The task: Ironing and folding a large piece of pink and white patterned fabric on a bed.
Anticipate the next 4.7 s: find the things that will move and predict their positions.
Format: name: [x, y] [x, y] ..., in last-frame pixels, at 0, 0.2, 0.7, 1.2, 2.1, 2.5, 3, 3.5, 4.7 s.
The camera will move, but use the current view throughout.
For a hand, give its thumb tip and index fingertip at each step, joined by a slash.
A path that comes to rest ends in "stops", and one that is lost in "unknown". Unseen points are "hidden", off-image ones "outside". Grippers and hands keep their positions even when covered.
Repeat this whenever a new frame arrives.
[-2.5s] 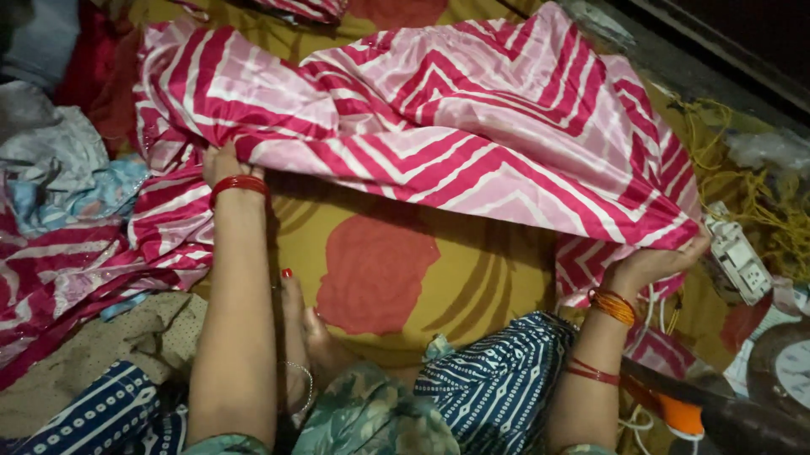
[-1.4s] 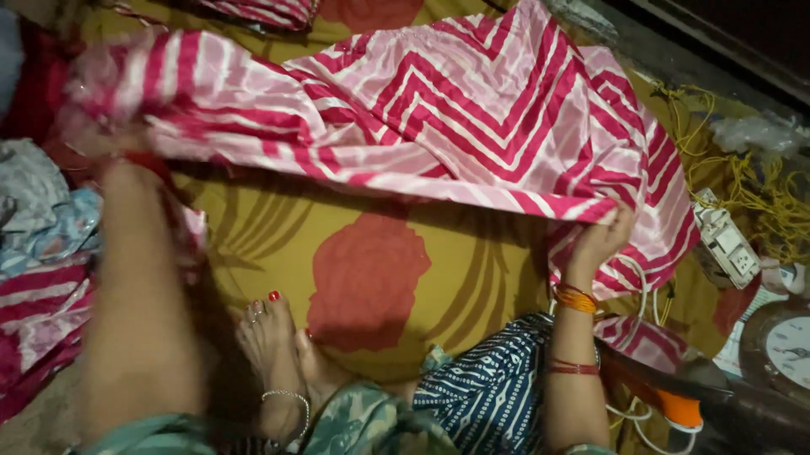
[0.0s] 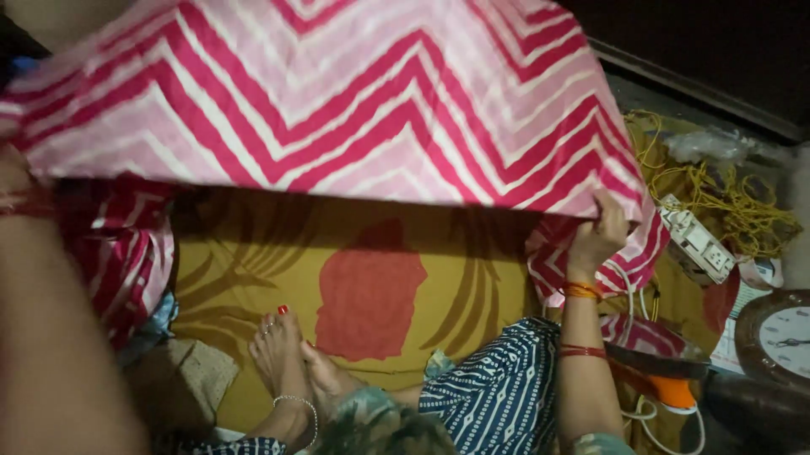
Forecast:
pink and white zigzag fabric: [354, 107] [355, 109] [352, 134] [367, 129] [369, 127] [364, 147] [357, 160] [364, 157] [386, 143]
right hand: [602, 201]/[596, 191] [580, 217]/[574, 206] [556, 238]/[548, 226] [480, 263]/[479, 242] [428, 256]/[429, 248] [428, 280]/[427, 270] [415, 287]/[428, 290] [412, 271]/[425, 276] [429, 202]/[439, 168]

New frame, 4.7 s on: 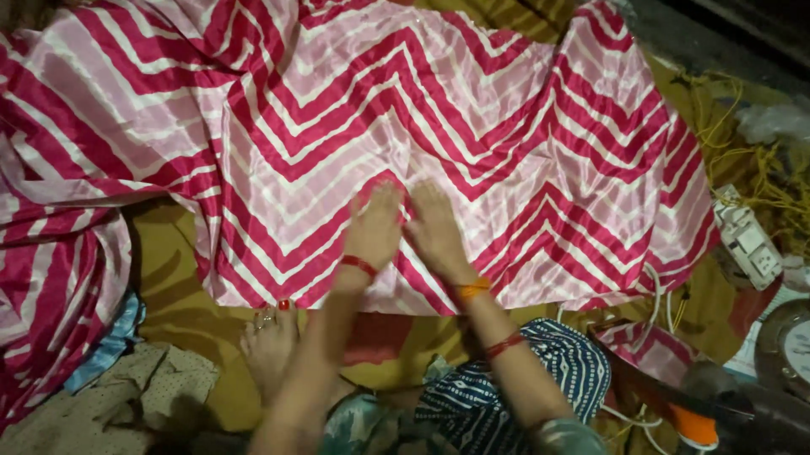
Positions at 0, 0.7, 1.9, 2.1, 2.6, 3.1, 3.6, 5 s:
pink and white zigzag fabric: [367, 152] [365, 135] [391, 107] [395, 110] [408, 118] [400, 133] [389, 136] [391, 139]
left hand: [387, 211]/[385, 184] [401, 167]/[405, 139] [315, 12]/outside outside [382, 22]/outside [373, 57]/[370, 18] [390, 56]/[386, 13] [411, 58]/[400, 16]
right hand: [415, 218]/[427, 179] [401, 162]/[411, 123] [553, 16]/outside [545, 22]/outside [505, 26]/outside [474, 88]/[493, 46] [443, 73]/[448, 45] [455, 60]/[478, 24]

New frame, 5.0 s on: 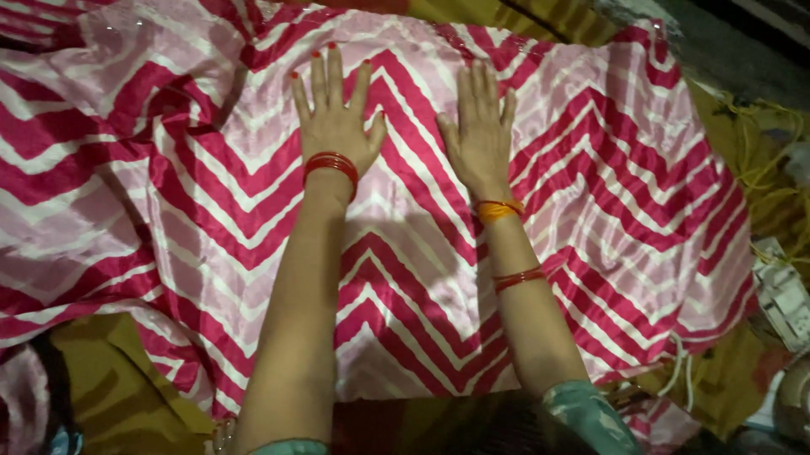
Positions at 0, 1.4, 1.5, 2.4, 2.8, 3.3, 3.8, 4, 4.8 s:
pink and white zigzag fabric: [361, 209] [359, 244] [352, 251] [290, 296] [282, 309] [238, 319] [209, 344] [194, 344] [210, 360]
left hand: [381, 111]/[365, 60] [328, 331]/[310, 290] [314, 337]/[293, 298] [255, 381]/[220, 349] [186, 375]/[149, 341] [82, 413]/[26, 402] [63, 423]/[53, 424] [69, 424]/[57, 423] [64, 394]/[48, 379]
right hand: [437, 112]/[464, 67] [469, 333]/[509, 302] [481, 336]/[521, 308] [286, 431]/[293, 385] [288, 435]/[287, 389] [282, 422]/[281, 379] outside/[168, 435] outside/[171, 438] [132, 454]/[76, 426]

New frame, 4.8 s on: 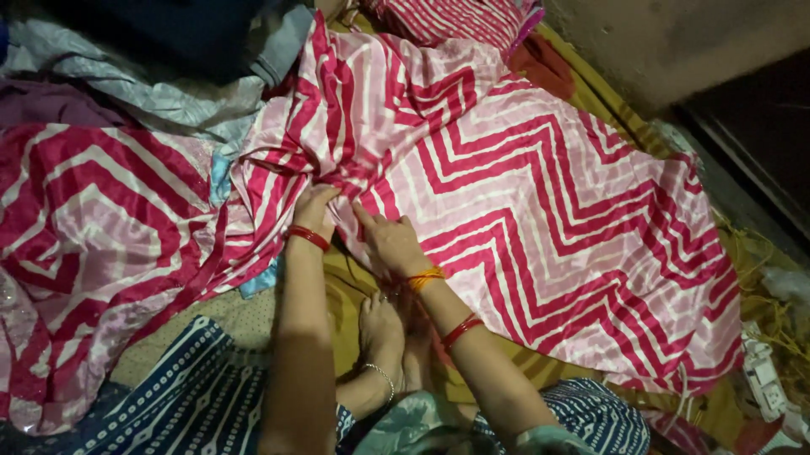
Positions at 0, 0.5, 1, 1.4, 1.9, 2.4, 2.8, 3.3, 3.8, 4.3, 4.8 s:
pink and white zigzag fabric: [437, 202] [435, 194] [451, 179] [459, 172] [465, 160] [462, 171] [472, 174] [486, 182] [478, 203] [485, 210] [492, 212]
left hand: [335, 189]/[328, 177] [238, 161]/[241, 138] [419, 67]/[394, 32] [360, 17]/[359, 24] [453, 91]/[453, 67] [450, 95]/[444, 63] [423, 142]/[427, 108] [380, 259]/[397, 223] [364, 259]/[375, 248] [351, 264]/[352, 262] [355, 291]/[356, 280]
right hand: [363, 239]/[358, 199] [340, 247]/[351, 190] [355, 225]/[353, 207] [360, 230]/[356, 207] [412, 166]/[413, 153] [461, 90]/[476, 65] [513, 190]/[529, 162] [514, 337]/[522, 309] [496, 327]/[502, 323] [497, 339]/[494, 336] [495, 352]/[498, 350]

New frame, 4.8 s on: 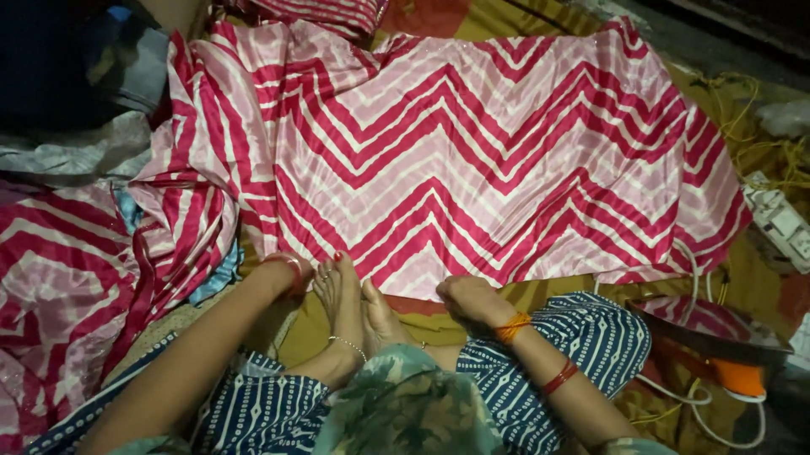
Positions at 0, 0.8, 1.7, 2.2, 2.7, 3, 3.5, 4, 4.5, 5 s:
pink and white zigzag fabric: [399, 164] [400, 133] [385, 116] [402, 142] [428, 142] [457, 134] [481, 175] [477, 185] [457, 166] [437, 174]
left hand: [300, 287]/[302, 277] [307, 44]/[282, 25] [340, 38]/[321, 11] [339, 55]/[319, 34] [414, 151]/[401, 120] [429, 182]/[420, 149] [491, 232]/[501, 201] [498, 179]/[513, 144] [461, 285]/[464, 244] [448, 305]/[458, 283]
right hand: [443, 299]/[448, 296] [350, 126]/[353, 91] [362, 56]/[366, 22] [529, 101]/[548, 75] [539, 183]/[566, 161] [570, 203]/[597, 189] [608, 245]/[637, 234] [594, 238]/[625, 223] [544, 273]/[566, 248] [564, 287]/[565, 274]

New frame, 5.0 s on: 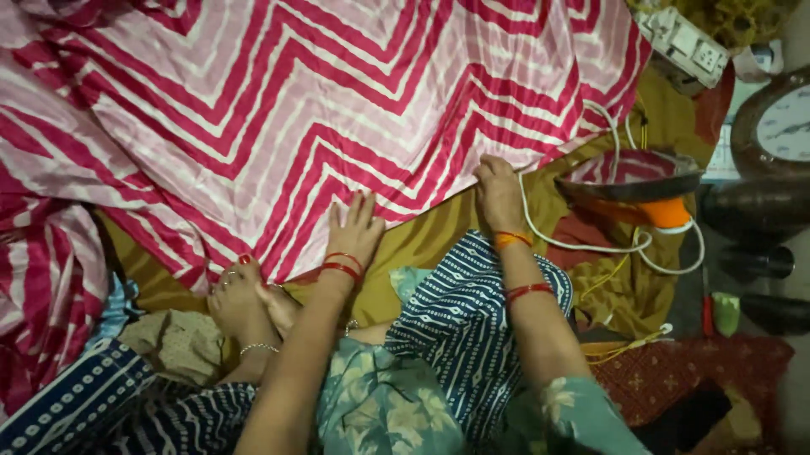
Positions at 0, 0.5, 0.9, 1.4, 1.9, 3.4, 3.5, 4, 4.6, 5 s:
pink and white zigzag fabric: [310, 107] [314, 116] [305, 119] [312, 111] [308, 108] [321, 99] [317, 100] [317, 97] stops
left hand: [377, 238]/[379, 213] [394, 257]/[404, 241] [322, 190]/[303, 159] [264, 153]/[247, 142] [275, 110]/[259, 74] [402, 148]/[399, 114] [403, 151]/[400, 119] [398, 149]/[396, 118] stops
right hand: [478, 182]/[475, 169] [499, 197]/[496, 198] [366, 195]/[370, 163] [391, 155]/[403, 121] [356, 64]/[371, 24] outside outside outside [415, 51]/[423, 19] [465, 27]/outside

